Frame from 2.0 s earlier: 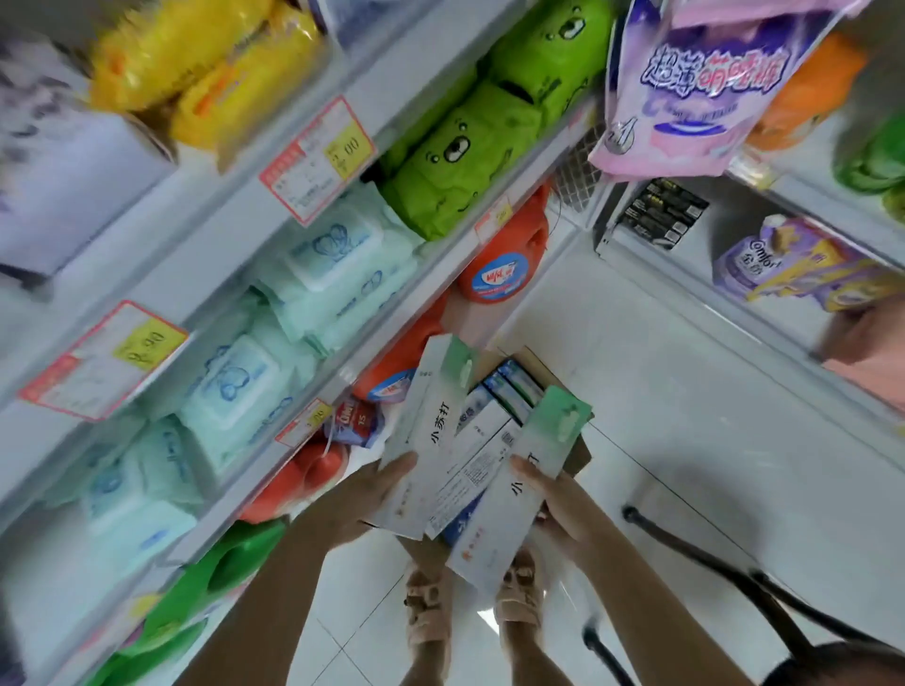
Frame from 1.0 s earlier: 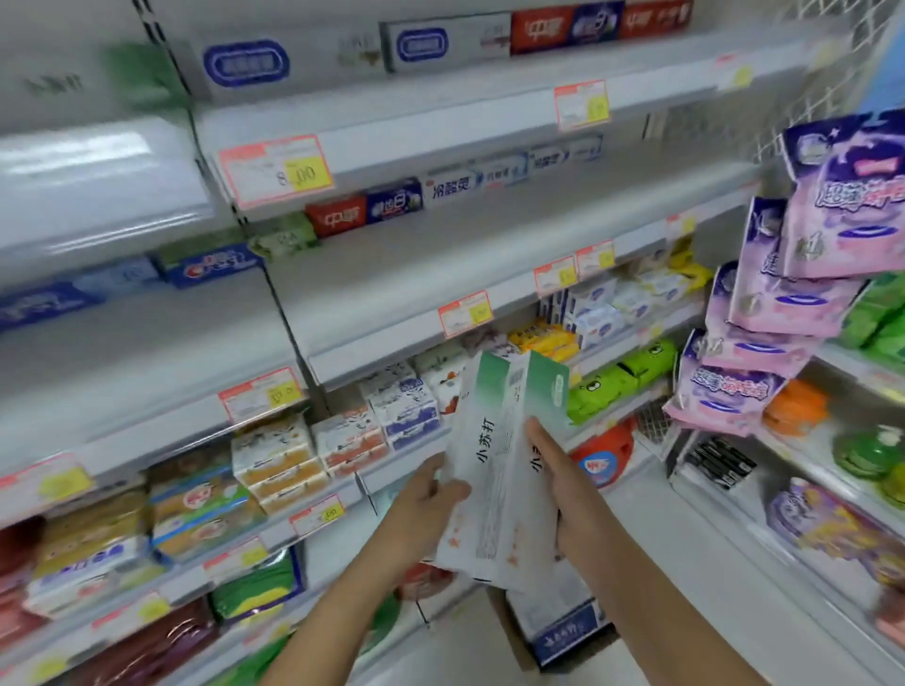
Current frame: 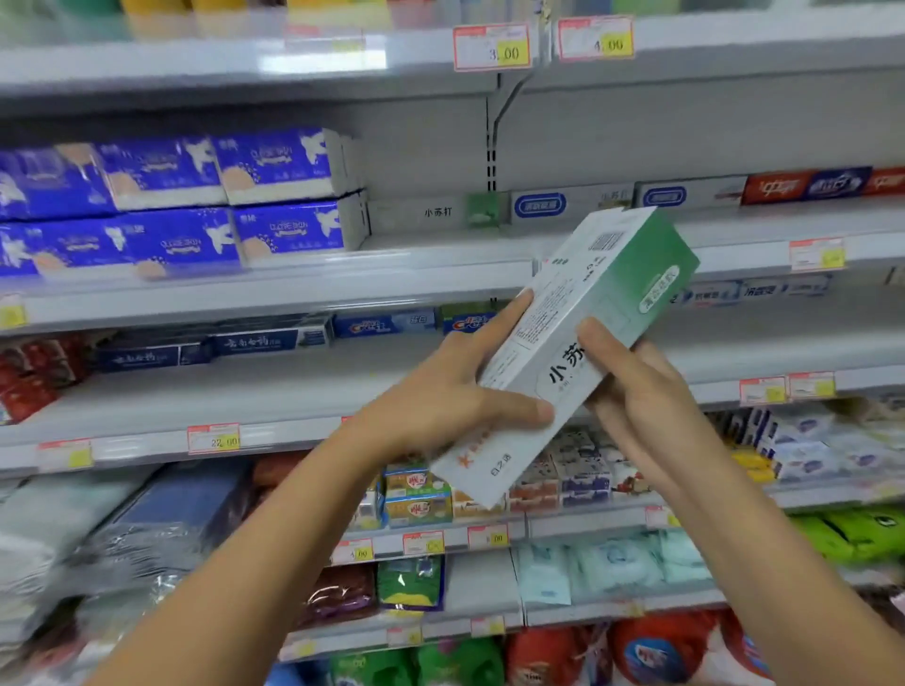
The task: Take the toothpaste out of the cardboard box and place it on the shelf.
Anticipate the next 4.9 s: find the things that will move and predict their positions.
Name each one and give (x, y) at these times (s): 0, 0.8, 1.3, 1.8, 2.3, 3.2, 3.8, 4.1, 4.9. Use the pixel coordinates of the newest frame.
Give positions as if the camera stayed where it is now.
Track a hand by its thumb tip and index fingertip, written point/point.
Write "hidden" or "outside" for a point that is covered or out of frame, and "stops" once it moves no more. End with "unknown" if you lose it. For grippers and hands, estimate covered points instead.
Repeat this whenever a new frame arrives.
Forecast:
white and green toothpaste box: (540, 311) (487, 196) hidden hidden hidden hidden hidden hidden hidden
white and green toothpaste box: (573, 361) (493, 218) (449, 219) (442, 220) (460, 205) hidden hidden hidden hidden
left hand: (549, 409)/(534, 287) (489, 232)/(490, 195) (416, 218)/(439, 192) (420, 232)/(428, 196) (461, 209)/(459, 168) (675, 639)/(667, 630) outside outside outside
right hand: (583, 331)/(565, 300) (555, 227)/(576, 210) (504, 229)/(511, 231) (499, 222)/(502, 227) (518, 210)/(520, 214) outside/(788, 665) outside outside outside

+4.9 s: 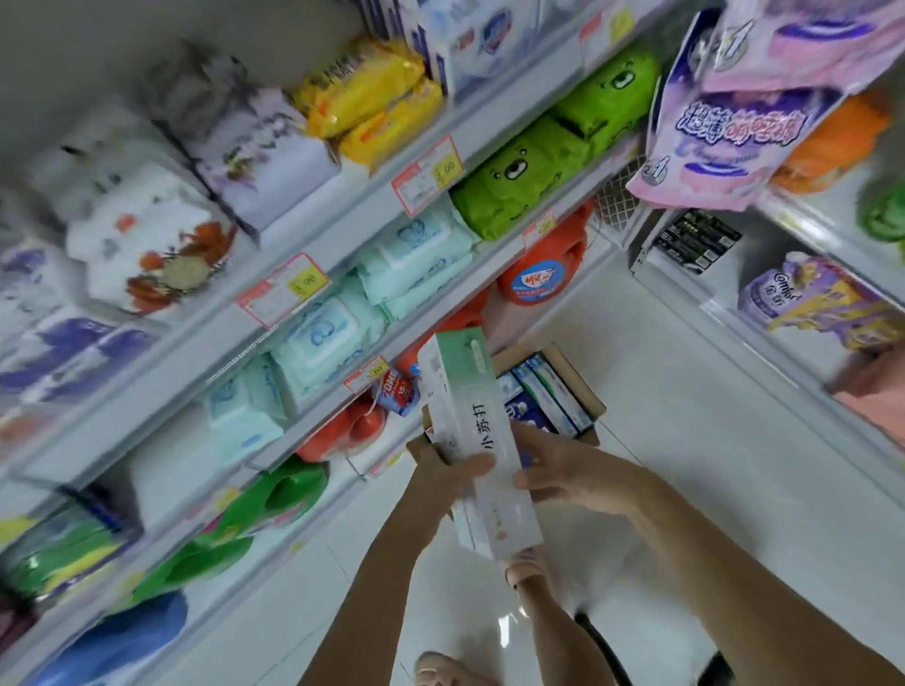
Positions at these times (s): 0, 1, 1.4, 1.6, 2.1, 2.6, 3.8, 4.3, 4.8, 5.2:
pair of white and green toothpaste boxes: (478, 441) outside hidden hidden hidden hidden hidden hidden hidden hidden
left hand: (505, 461)/(470, 438) outside unknown

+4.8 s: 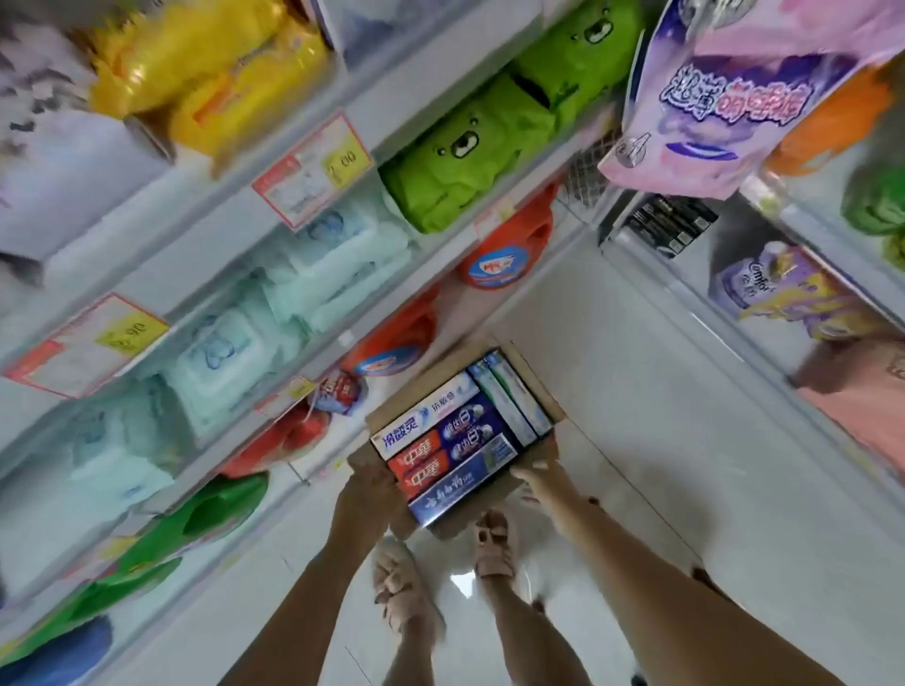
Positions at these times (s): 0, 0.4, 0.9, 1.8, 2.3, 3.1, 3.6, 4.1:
blue and white toothpaste box: (462, 481) (468, 474) (470, 469) (388, 456) (375, 463) (377, 467) (379, 443) (466, 406)
red and blue toothpaste box: (450, 455) (450, 455) (450, 455) (450, 455) (450, 455) (457, 463) (476, 450) (651, 478)
left hand: (409, 486)/(400, 486) (436, 495)/(434, 480) (455, 506)/(440, 465) (385, 461)/(377, 456) (367, 471)/(362, 468) (370, 476)/(363, 484) (396, 466)/(379, 468) (470, 491)/(472, 457)
right hand: (506, 472)/(520, 464) (478, 466)/(482, 472) (468, 451)/(474, 462) (449, 466)/(456, 464) (434, 437)/(453, 452) (440, 450)/(457, 466) (469, 455)/(480, 447) (711, 581)/(569, 408)

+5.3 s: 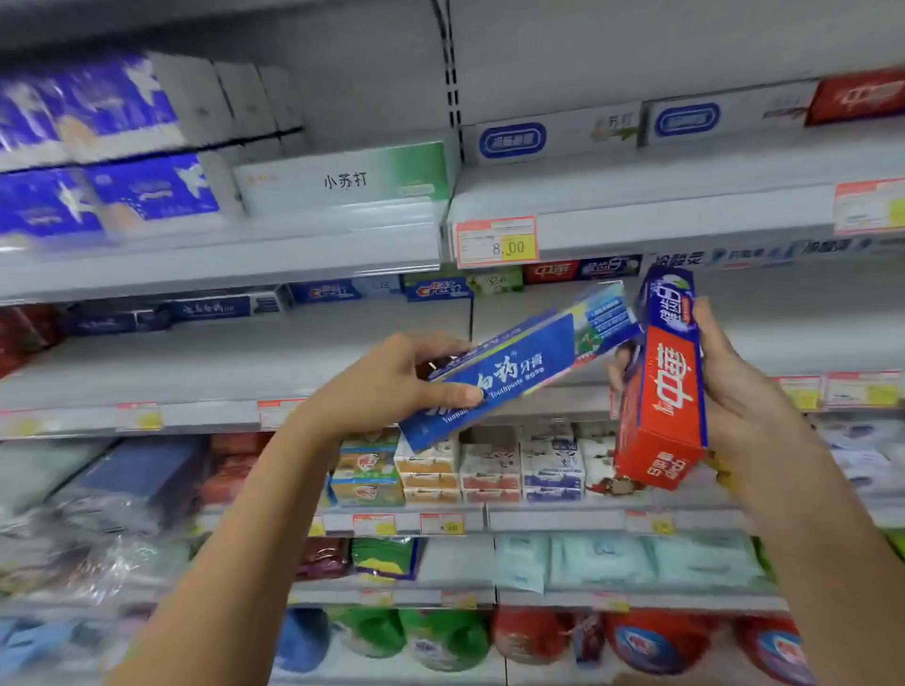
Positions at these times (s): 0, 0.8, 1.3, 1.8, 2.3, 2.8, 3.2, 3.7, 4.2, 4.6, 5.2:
blue and white toothpaste box: (520, 364) (254, 333) (219, 335) (197, 316) (194, 317) (212, 318) (212, 318) hidden hidden hidden hidden
red and blue toothpaste box: (665, 375) (459, 307) (447, 313) (451, 312) (452, 315) (445, 318) (522, 348) (898, 291) outside outside outside
left hand: (487, 392)/(492, 355) (208, 337)/(232, 308) (301, 328)/(255, 305) (266, 302)/(224, 301) (268, 302)/(224, 294) (346, 320)/(343, 336) (461, 355)/(462, 362) (768, 356)/(759, 330) outside outside outside/(894, 83)
right hand: (684, 292)/(622, 332) (469, 271)/(465, 289) (457, 283)/(456, 298) (458, 281)/(460, 295) (462, 283)/(459, 294) (456, 285)/(460, 302) (547, 316)/(545, 326) outside outside outside outside

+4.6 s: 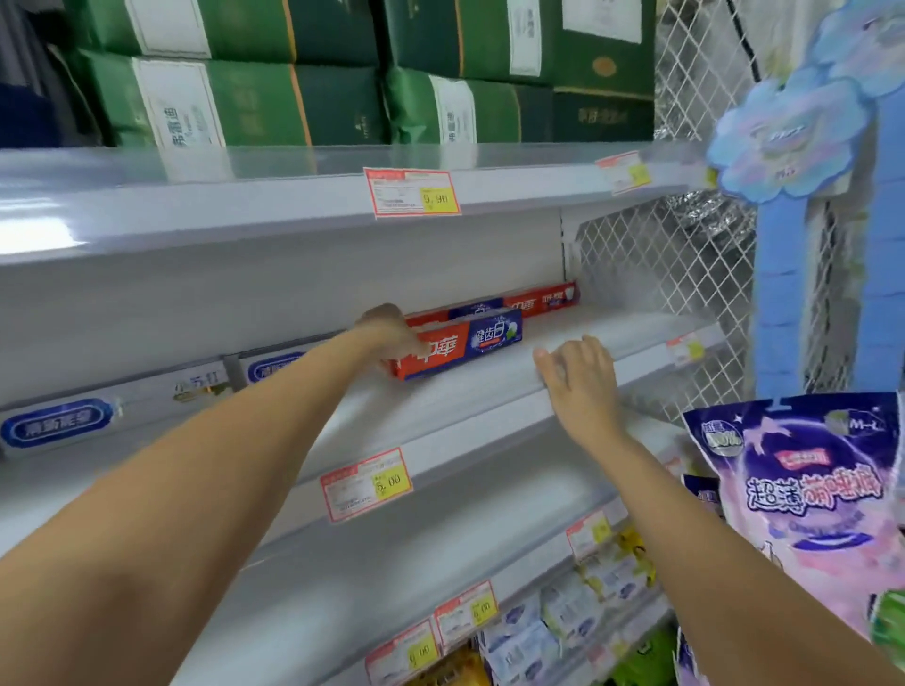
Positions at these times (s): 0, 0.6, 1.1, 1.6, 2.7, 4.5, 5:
red and blue toothpaste box: (455, 342) (463, 332) (465, 326) (464, 325) hidden hidden hidden
left hand: (431, 351)/(407, 345) (441, 342)/(424, 325) (426, 334)/(420, 328) (437, 349)/(435, 336) outside outside outside
right hand: (541, 350)/(551, 376) (546, 350)/(553, 373) (543, 350)/(552, 373) (540, 355)/(545, 356) outside outside outside

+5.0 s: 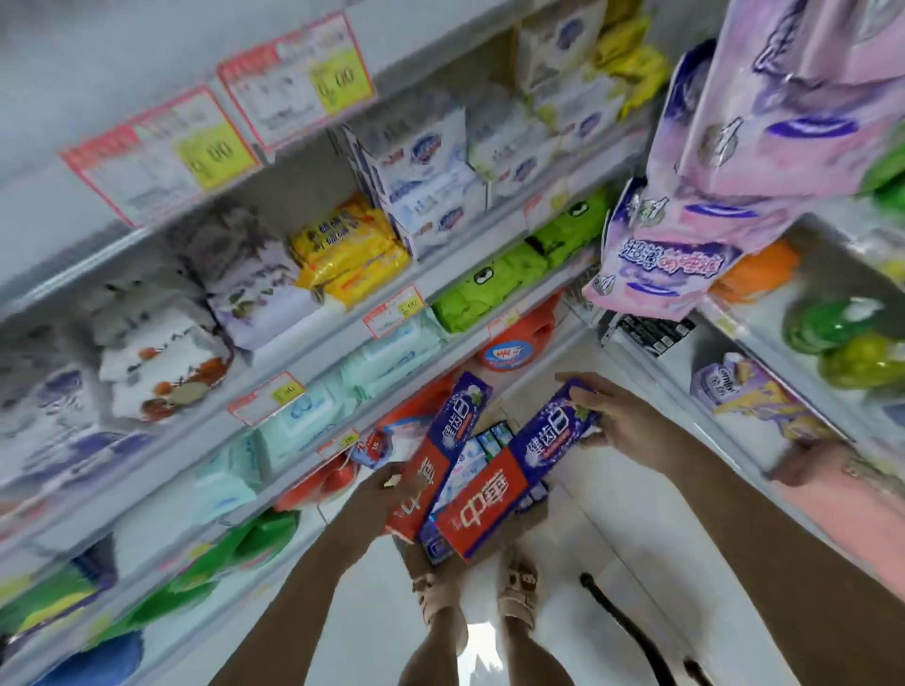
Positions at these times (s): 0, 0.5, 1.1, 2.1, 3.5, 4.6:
red and blue toothpaste box: (438, 455) (505, 380) (667, 246) hidden hidden hidden
red and blue toothpaste box: (516, 467) (578, 372) outside hidden hidden hidden
left hand: (433, 485)/(426, 475) (502, 407)/(503, 380) (810, 100)/(742, 190) unknown
right hand: (562, 400)/(554, 380) (621, 269)/(617, 278) (822, 30)/(743, 78) unknown

